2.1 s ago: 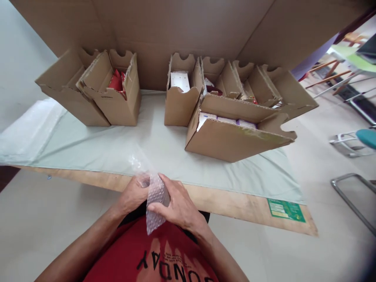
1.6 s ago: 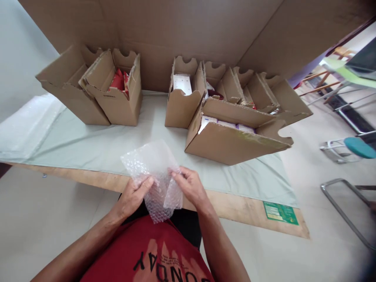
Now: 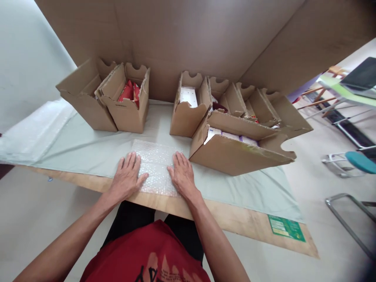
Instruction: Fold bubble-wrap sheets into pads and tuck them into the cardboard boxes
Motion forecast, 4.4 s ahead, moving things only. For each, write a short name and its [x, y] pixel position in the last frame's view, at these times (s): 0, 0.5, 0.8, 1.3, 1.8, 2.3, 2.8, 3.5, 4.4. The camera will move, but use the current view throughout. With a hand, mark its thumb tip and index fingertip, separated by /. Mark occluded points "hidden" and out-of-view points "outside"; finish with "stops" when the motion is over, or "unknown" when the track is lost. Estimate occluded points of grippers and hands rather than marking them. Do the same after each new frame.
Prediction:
bubble-wrap sheet: [155, 168] [155, 168] [155, 168] [155, 168] [153, 167] [161, 175] [163, 173] [160, 173] [172, 173]
left hand: [144, 173]/[139, 157] [153, 161]/[151, 148] [142, 163]/[138, 149] [131, 173]/[129, 159] [142, 193]/[146, 175] [135, 178]/[135, 179] [141, 165]/[139, 164] [133, 167]/[131, 171] [155, 154]/[154, 146]
right hand: [170, 167]/[173, 155] [158, 159]/[161, 148] [167, 164]/[170, 153] [191, 189]/[189, 179] [174, 188]/[168, 188] [185, 204]/[186, 181] [186, 186]/[189, 173] [184, 175]/[186, 177] [187, 190]/[188, 174]

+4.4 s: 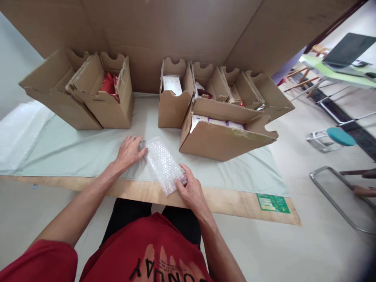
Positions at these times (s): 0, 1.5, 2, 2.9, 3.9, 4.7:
bubble-wrap sheet: [164, 165] [223, 121] [233, 124] [225, 136] [145, 145] [131, 122]
cardboard box with white and purple packs: [225, 132] [225, 132] [225, 132] [228, 141] [146, 151] [130, 125]
left hand: [144, 148]/[143, 141] [195, 116]/[192, 121] [228, 113]/[216, 121] [206, 149]/[192, 125] [134, 177]/[107, 158] [153, 177]/[135, 156]

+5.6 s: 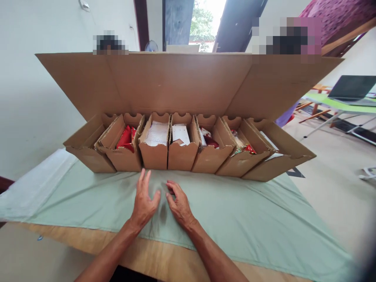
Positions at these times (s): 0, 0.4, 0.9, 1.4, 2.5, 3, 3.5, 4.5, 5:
bubble-wrap sheet: hidden hidden hidden hidden hidden [32, 178] [113, 205] [181, 210] [177, 206]
cardboard box with red packets: [123, 144] [123, 144] [126, 165] [166, 207] hidden hidden [242, 179] [259, 182] [257, 181]
left hand: [155, 188]/[150, 170] [132, 209]/[134, 200] [105, 205]/[97, 194] [133, 226]/[124, 196] [144, 206]/[149, 196] [34, 188]/[35, 186] [130, 213]/[134, 213] [217, 218]/[210, 186] [165, 222]/[168, 218]
right hand: [168, 194]/[164, 185] [136, 167]/[134, 148] [140, 183]/[131, 183] [233, 248]/[229, 215] unknown

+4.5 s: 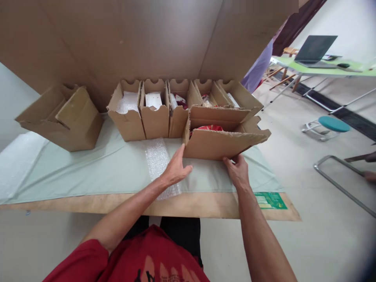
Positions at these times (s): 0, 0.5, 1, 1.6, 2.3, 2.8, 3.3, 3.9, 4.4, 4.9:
bubble-wrap sheet: [160, 166] [157, 165] [170, 172] [158, 171] [148, 174] [147, 174] [156, 176] [157, 177] [157, 178] [157, 180]
left hand: [188, 166]/[183, 144] [147, 178]/[151, 175] [144, 167]/[144, 154] [137, 163]/[137, 165] [142, 176]/[141, 162] [132, 200]/[133, 180] [124, 184]/[125, 186] [130, 174]/[129, 175] [129, 175]/[126, 179] [145, 159]/[147, 151]
right hand: [224, 157]/[229, 154] [159, 183]/[158, 179] [189, 168]/[189, 172] [195, 152]/[184, 157] [156, 173]/[156, 161] [180, 193]/[171, 189] [183, 192]/[185, 181] [187, 181]/[187, 175] [183, 176]/[187, 180] [168, 202]/[172, 181]

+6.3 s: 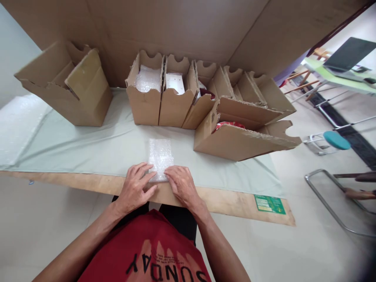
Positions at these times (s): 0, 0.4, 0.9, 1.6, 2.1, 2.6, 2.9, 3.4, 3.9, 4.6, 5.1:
bubble-wrap sheet: [160, 160] [159, 159] [164, 162] [162, 175] [229, 173] [268, 128] [255, 133] [260, 135] [266, 152] [219, 164] [166, 165]
cardboard box with red packets: [242, 132] [242, 132] [242, 132] [242, 132] [242, 132] [250, 135] [249, 133] [254, 133] [242, 149] [197, 167] [143, 156]
left hand: [154, 182]/[158, 174] [150, 178]/[156, 175] [151, 167]/[152, 162] [161, 176]/[158, 160] [187, 176]/[193, 157] [226, 148]/[246, 137] [222, 145]/[242, 142] [206, 141]/[211, 120] [210, 170]/[204, 149] [168, 185]/[160, 162] [115, 153]/[109, 139]
right hand: [168, 176]/[161, 174] [167, 176]/[160, 173] [167, 177]/[164, 172] [170, 180]/[170, 170] [236, 172]/[237, 169] [276, 129]/[276, 128] [258, 134]/[256, 133] [327, 144]/[322, 142] [257, 170]/[261, 169] [215, 186]/[219, 177] [160, 204]/[168, 182]

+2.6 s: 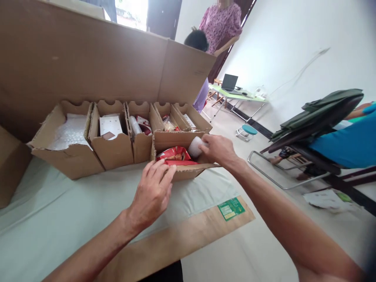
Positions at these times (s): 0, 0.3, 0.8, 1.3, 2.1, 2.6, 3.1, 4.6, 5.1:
bubble-wrap sheet: [196, 146] [191, 152] [193, 154] [199, 171] [162, 204] [104, 232] [78, 242] hidden hidden
cardboard box with red packets: [183, 158] [183, 157] [183, 158] [182, 174] [138, 220] [57, 243] [34, 242] outside outside
cardboard box with red packets and white pouch: [11, 164] [11, 164] [11, 164] [11, 164] [11, 164] [11, 164] [11, 164] [11, 164] outside
left hand: [167, 180]/[177, 165] [163, 178]/[178, 169] [148, 179]/[144, 158] [160, 209]/[152, 185] [109, 262]/[96, 231] [10, 256]/outside outside/[59, 272] [25, 254]/[36, 236] outside
right hand: [201, 145]/[202, 144] [193, 151]/[193, 150] [229, 153]/[228, 150] [200, 188]/[204, 183] [166, 230]/[172, 212] outside/[107, 260] unknown

